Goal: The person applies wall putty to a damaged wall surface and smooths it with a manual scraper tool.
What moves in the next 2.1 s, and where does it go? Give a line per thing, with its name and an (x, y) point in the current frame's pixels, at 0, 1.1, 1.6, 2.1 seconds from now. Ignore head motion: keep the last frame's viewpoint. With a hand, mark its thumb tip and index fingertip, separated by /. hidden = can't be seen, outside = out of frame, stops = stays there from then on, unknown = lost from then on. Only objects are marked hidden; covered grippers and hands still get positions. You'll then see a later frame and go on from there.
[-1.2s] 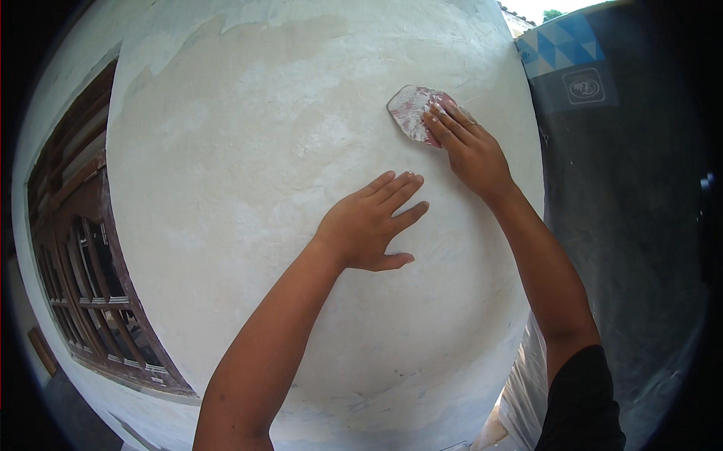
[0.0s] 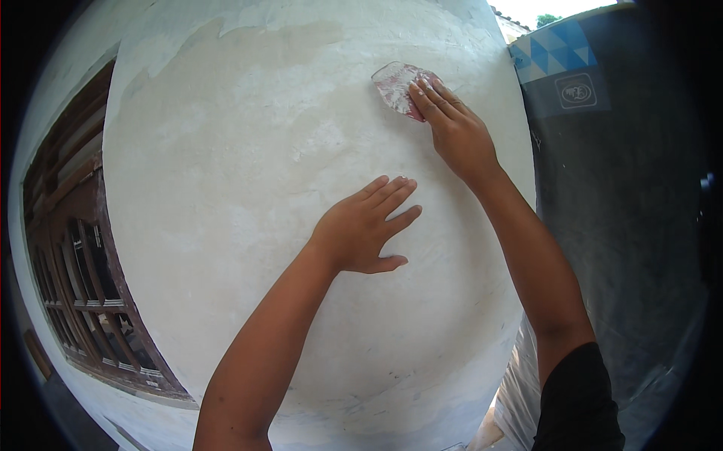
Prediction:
putty-stained red scraper: (404, 90) (398, 95) (501, 291) outside
left hand: (401, 257)/(417, 209) (401, 256)/(416, 210) (418, 296)/(429, 248) outside
right hand: (430, 118)/(411, 91) (428, 120)/(411, 95) (506, 315)/(508, 299) outside

